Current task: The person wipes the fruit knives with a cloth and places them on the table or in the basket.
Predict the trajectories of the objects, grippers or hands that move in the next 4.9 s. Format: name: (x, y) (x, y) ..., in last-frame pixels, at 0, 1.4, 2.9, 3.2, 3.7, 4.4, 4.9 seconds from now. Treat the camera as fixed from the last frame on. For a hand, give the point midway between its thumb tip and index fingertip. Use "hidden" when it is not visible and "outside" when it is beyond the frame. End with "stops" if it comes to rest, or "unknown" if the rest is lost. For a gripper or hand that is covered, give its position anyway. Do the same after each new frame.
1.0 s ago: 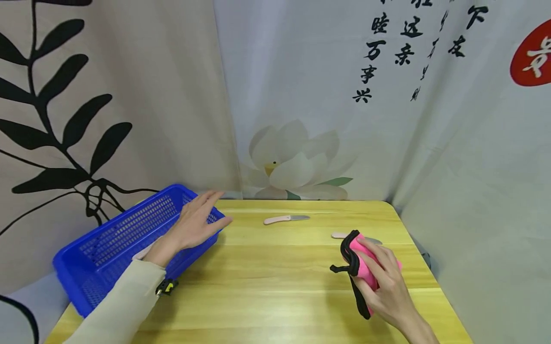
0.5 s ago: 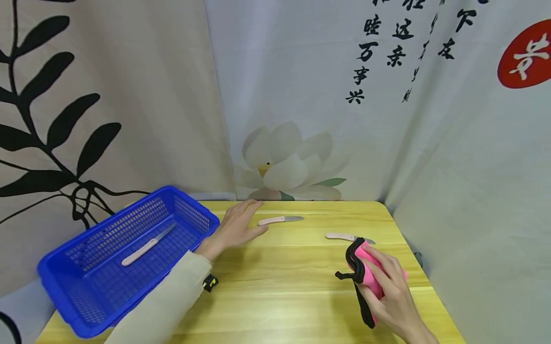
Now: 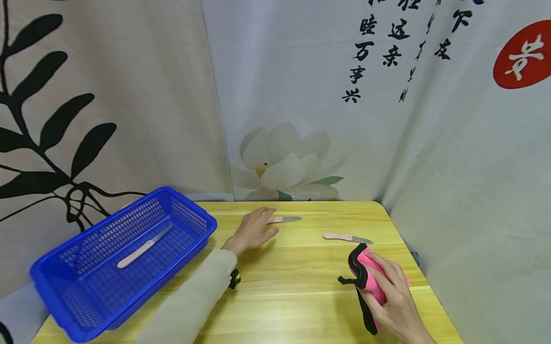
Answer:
pink cloth with black trim: (368, 275) (366, 275) (304, 253) (288, 254) (287, 250) (299, 243) (312, 237)
fruit knife with pale pink handle: (280, 220) (278, 226) (259, 245) (263, 248) (262, 254) (267, 249) (265, 248)
left hand: (272, 218) (270, 229) (249, 249) (255, 251) (261, 253) (258, 253) (256, 252)
right hand: (357, 273) (354, 273) (293, 257) (279, 260) (277, 259) (287, 251) (302, 244)

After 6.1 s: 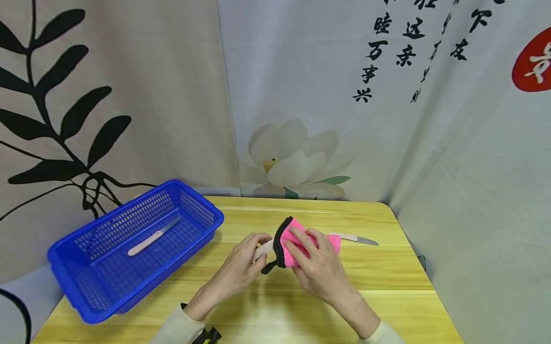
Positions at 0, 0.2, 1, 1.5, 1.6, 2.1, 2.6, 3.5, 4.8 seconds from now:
pink cloth with black trim: (294, 243) (298, 241) (317, 236) (303, 241) (294, 243) (290, 243) (298, 240) (321, 232) (298, 241)
right hand: (284, 251) (289, 250) (306, 243) (290, 247) (283, 252) (279, 253) (288, 249) (308, 237) (287, 250)

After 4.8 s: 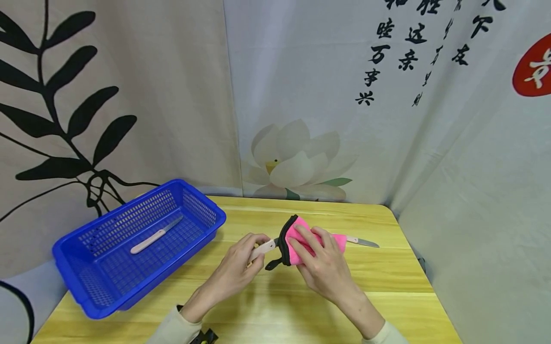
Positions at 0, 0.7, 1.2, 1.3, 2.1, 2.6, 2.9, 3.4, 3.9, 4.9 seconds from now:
pink cloth with black trim: (300, 241) (311, 237) (329, 233) (329, 234) (300, 242) (287, 250) (292, 246) (302, 241) (314, 236) (290, 249)
fruit knife with pale pink handle: (272, 244) (270, 244) (267, 242) (265, 242) (269, 245) (269, 251) (269, 255) (274, 252) (273, 253) (267, 255)
left hand: (261, 247) (259, 248) (256, 248) (257, 247) (263, 251) (266, 255) stops
right hand: (289, 249) (301, 244) (316, 238) (317, 238) (289, 249) (276, 260) (281, 255) (292, 249) (303, 242) (279, 259)

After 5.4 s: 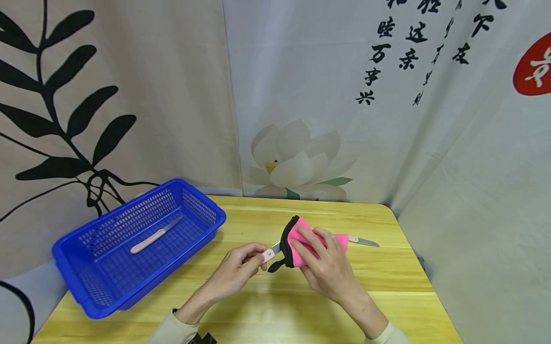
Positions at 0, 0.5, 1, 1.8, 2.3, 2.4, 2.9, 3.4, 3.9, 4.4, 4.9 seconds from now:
pink cloth with black trim: (301, 242) (312, 236) (306, 241) (294, 246) (302, 240) (304, 240) (314, 235) (299, 243) (289, 250) (297, 243) (306, 237)
right hand: (291, 250) (302, 243) (295, 247) (284, 254) (293, 249) (294, 248) (302, 240) (288, 250) (278, 259) (287, 252) (297, 245)

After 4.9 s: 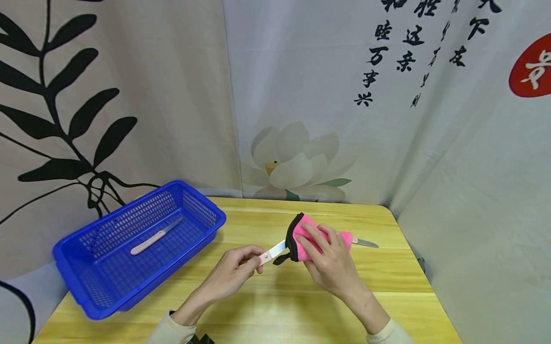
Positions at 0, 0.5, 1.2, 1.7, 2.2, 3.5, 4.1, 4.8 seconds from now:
pink cloth with black trim: (306, 238) (311, 235) (290, 252) (296, 245) (302, 241) (289, 249) (288, 250) (301, 242)
right hand: (296, 246) (298, 241) (280, 260) (286, 254) (291, 249) (278, 256) (277, 259) (290, 250)

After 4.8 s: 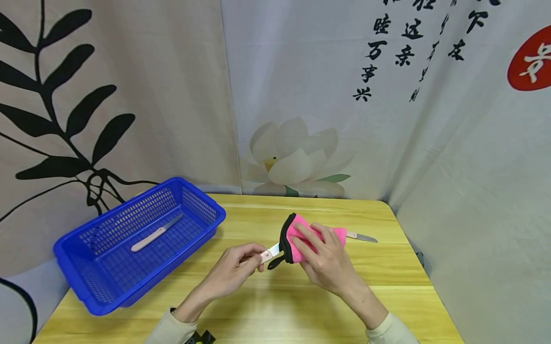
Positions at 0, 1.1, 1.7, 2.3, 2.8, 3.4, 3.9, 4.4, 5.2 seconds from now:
pink cloth with black trim: (300, 238) (285, 249) (287, 247) (295, 241) (298, 238) (319, 231) (329, 237) (342, 244) (357, 253)
fruit knife with pale pink handle: (269, 253) (262, 252) (264, 253) (267, 251) (265, 253) (239, 244) (194, 223) (171, 213) (163, 216)
left hand: (261, 257) (259, 253) (260, 254) (258, 256) (256, 257) (231, 247) (188, 227) (164, 216) (154, 220)
right hand: (290, 246) (275, 255) (277, 255) (284, 249) (287, 245) (308, 236) (319, 241) (332, 247) (345, 253)

